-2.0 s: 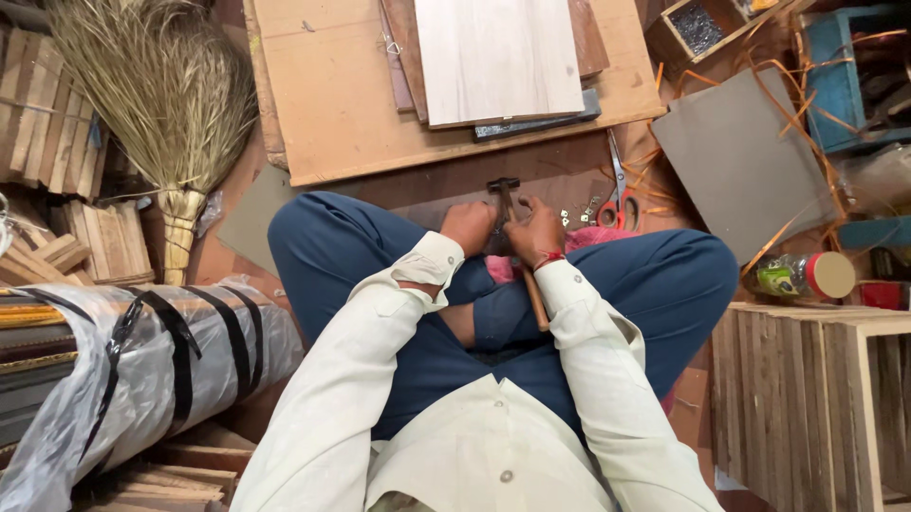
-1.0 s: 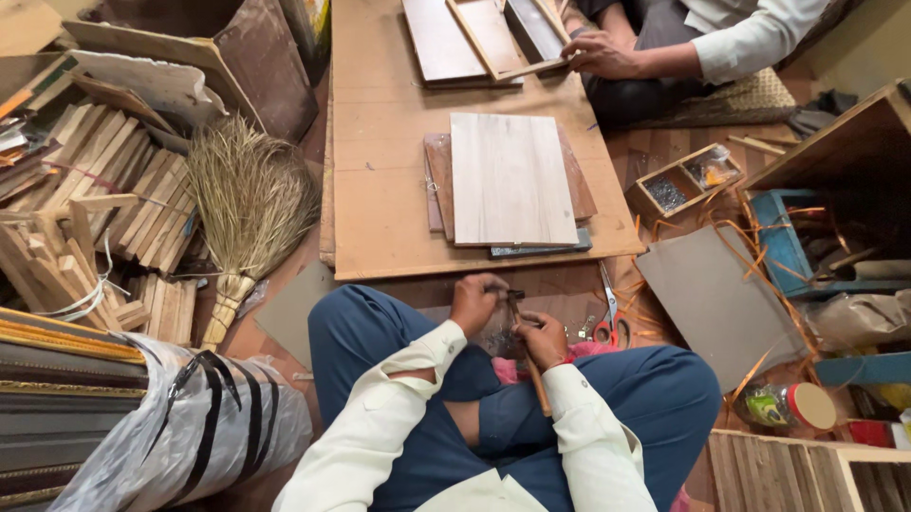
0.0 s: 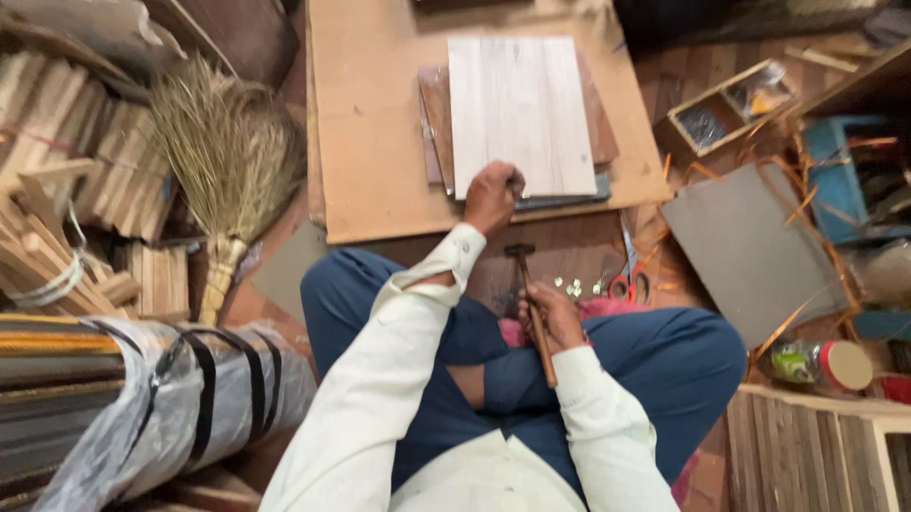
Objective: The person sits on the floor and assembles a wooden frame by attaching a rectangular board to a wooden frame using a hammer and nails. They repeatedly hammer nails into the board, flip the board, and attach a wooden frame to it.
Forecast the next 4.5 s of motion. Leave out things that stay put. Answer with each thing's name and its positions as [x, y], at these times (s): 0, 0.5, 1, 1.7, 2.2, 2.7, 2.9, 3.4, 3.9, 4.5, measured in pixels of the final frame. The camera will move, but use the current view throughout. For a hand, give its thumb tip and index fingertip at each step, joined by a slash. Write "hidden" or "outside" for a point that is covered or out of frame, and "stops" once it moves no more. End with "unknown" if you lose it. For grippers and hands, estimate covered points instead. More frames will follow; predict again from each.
small wooden-handled hammer: [535, 310] [531, 314] [560, 312] [564, 243] [555, 252] [557, 253] [557, 254] [555, 254] [548, 249] [544, 254]
right hand: [533, 286]/[527, 282] [535, 297]/[527, 296] [545, 337]/[550, 323] [565, 302]/[575, 277] [562, 301]/[569, 282] [562, 301]/[567, 287] [560, 300]/[566, 286] [560, 299]/[567, 282] [567, 300]/[574, 279] [562, 304]/[567, 282]

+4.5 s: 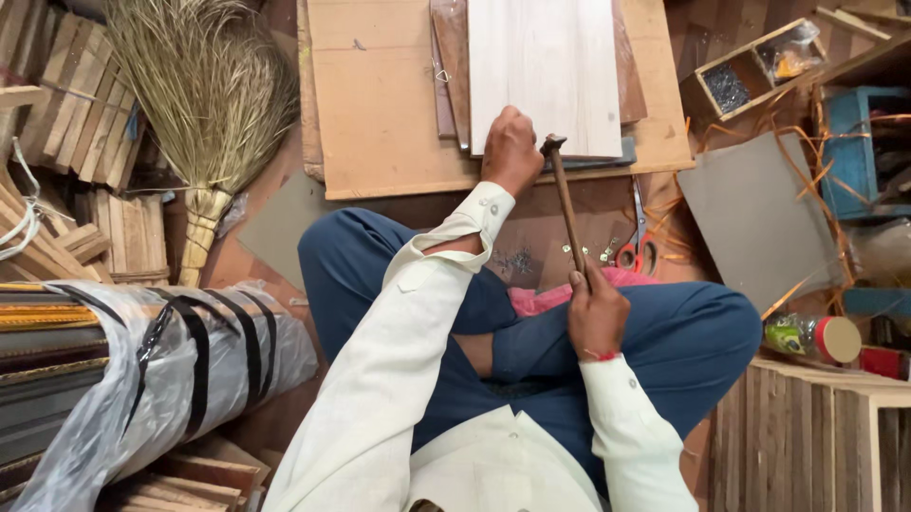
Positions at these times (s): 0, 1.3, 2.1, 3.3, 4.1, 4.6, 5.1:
small wooden-handled hammer: [571, 220] [582, 222] [572, 274] [524, 298] stops
whitish wood-grain board: [544, 74] [544, 74] [557, 62] [645, 90] [551, 214] [552, 223] [511, 89]
left hand: [527, 143]/[530, 143] [524, 158]/[534, 147] [530, 172]/[550, 146] [591, 208]/[593, 186] [432, 165]/[447, 155] [430, 166]/[446, 159] [434, 138]/[433, 118]
right hand: [577, 271]/[583, 249] [568, 271]/[584, 242] [559, 289]/[555, 275] [660, 188]/[634, 173] [664, 213]/[631, 202] [669, 220]/[649, 204] [647, 218]/[631, 217]

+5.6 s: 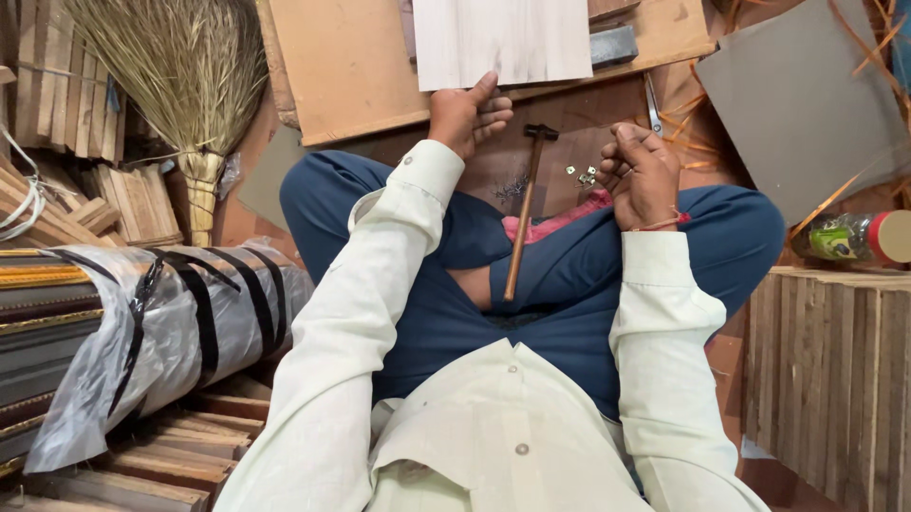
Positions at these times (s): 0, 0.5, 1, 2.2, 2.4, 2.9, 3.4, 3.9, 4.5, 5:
small wooden-handled hammer: [525, 210] [525, 210] [525, 210] [544, 195] [566, 197] [551, 129] [562, 128] [564, 127] [565, 102] [543, 132]
whitish wood-grain board: [503, 31] [505, 21] [505, 21] [505, 21] [505, 21] [505, 21] [505, 21] [503, 11] [499, 16] [500, 3]
left hand: [492, 73]/[496, 90] [507, 160]/[515, 157] [514, 153]/[519, 149] [510, 56]/[517, 56] [515, 61]/[521, 61] [520, 59]/[526, 60] [517, 59]/[519, 51] [498, 59]/[483, 66] stops
right hand: [630, 129]/[621, 130] [622, 133]/[614, 135] [612, 133]/[608, 135] [545, 188]/[535, 184] [557, 222]/[561, 202] [569, 199]/[579, 164] [575, 198]/[585, 167] [582, 188]/[587, 165] [594, 181]/[602, 151] [571, 194]/[577, 170]

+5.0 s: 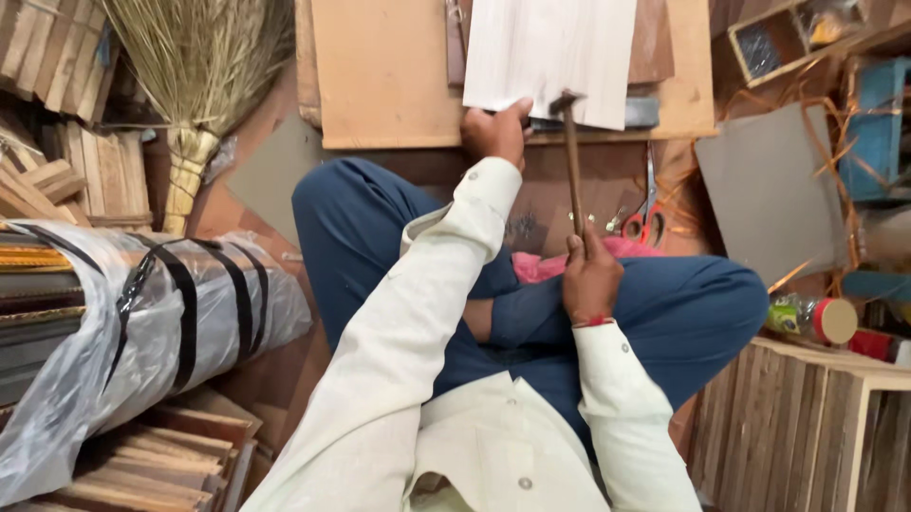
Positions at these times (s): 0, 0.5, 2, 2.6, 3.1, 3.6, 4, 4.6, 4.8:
small wooden-handled hammer: [575, 182] [625, 161] [521, 267] stops
whitish wood-grain board: [549, 51] [549, 60] [520, 147] outside hidden hidden hidden hidden hidden
left hand: [527, 102]/[512, 100] [528, 97]/[515, 101] [323, 44]/[366, 24] [393, 130]/[360, 89] [407, 146]/[369, 131] [403, 148]/[373, 138] [407, 147]/[376, 132] [413, 147]/[378, 137] [405, 150]/[363, 150]
right hand: [578, 240]/[587, 218] [609, 241]/[621, 210] [667, 197]/[656, 165] [705, 186]/[681, 126] [588, 47]/outside unknown

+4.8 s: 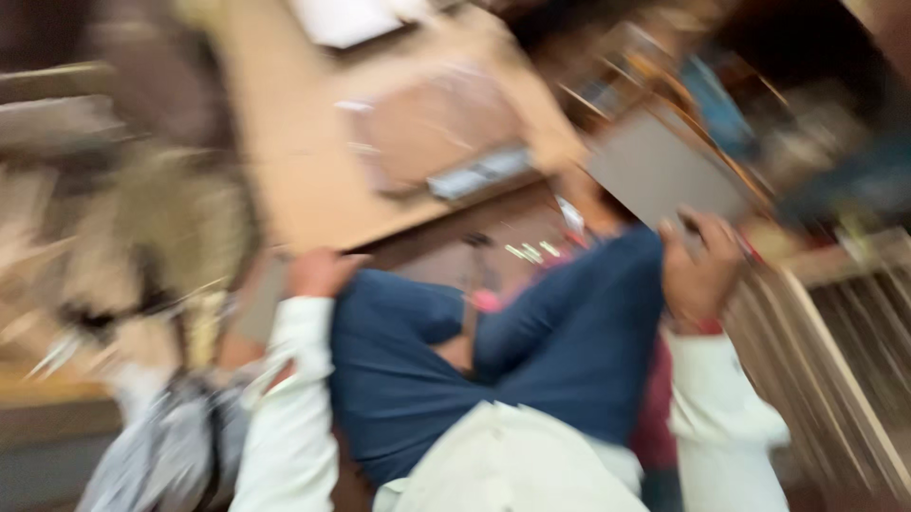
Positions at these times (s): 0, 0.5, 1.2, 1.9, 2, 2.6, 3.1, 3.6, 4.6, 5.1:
small wooden-handled hammer: [473, 296] [473, 296] [473, 296] [473, 296] [473, 296] [473, 296] [473, 296] [473, 296] [473, 306] [503, 283]
rectangular wooden frame: hidden [894, 367] [661, 182] [534, 177] [528, 180] [514, 186] [515, 179] [507, 173] [400, 133] [407, 145]
left hand: [365, 257]/[336, 271] [342, 263]/[315, 267] [522, 256]/[523, 240] [429, 268]/[435, 248] [423, 269]/[428, 252] [402, 273]/[411, 254] [407, 257]/[408, 243] [398, 253]/[400, 238] [424, 180]/[419, 177] [429, 182]/[421, 190]
right hand: [665, 228]/[681, 216] [793, 347]/[806, 329] [607, 274]/[589, 252] [648, 245]/[638, 239] [642, 247]/[631, 245] [626, 269]/[614, 255] [620, 257]/[616, 247] [610, 251]/[607, 240] [471, 253]/[491, 232] [511, 292]/[518, 272]

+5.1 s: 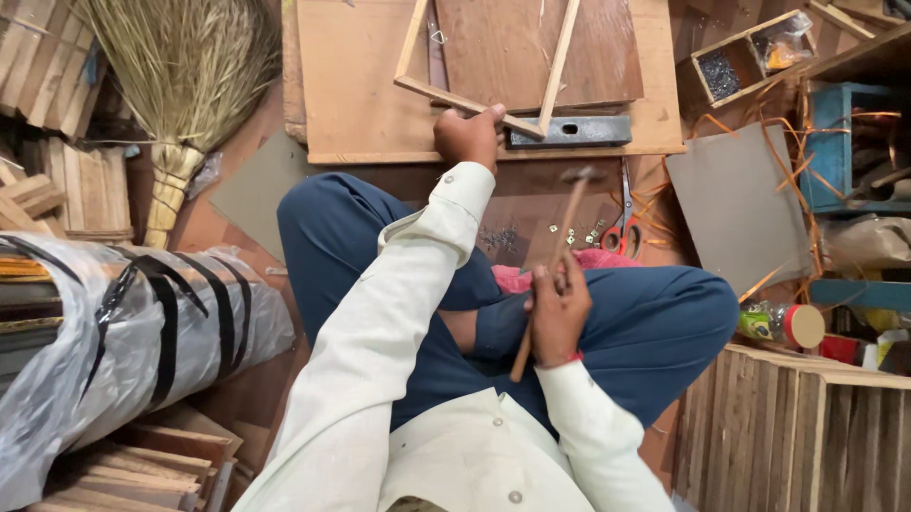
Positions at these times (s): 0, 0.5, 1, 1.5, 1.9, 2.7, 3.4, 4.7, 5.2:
small wooden-handled hammer: [549, 273] [574, 183] [567, 197] [531, 268] [502, 285] stops
rectangular wooden frame: [491, 46] [486, 60] [489, 48] [498, 18] [501, 23] [513, 23] [513, 53] stops
grey board: [740, 206] [740, 206] [740, 206] [740, 206] [740, 206] [740, 206] [740, 206] [740, 206] outside
left hand: [498, 105]/[484, 110] [505, 109]/[481, 124] [506, 105]/[482, 119] [511, 86]/[502, 100] [491, 115]/[488, 123] [540, 158]/[531, 149] [585, 127]/[592, 137] [428, 140]/[427, 138] [453, 133]/[453, 129]
right hand: [541, 273]/[556, 253] [574, 249]/[585, 204] [563, 236]/[576, 199] [532, 256]/[532, 240] [573, 228]/[565, 217] [556, 223]/[546, 214] [548, 223]/[540, 217] [689, 272]/[721, 252] outside/[909, 248]

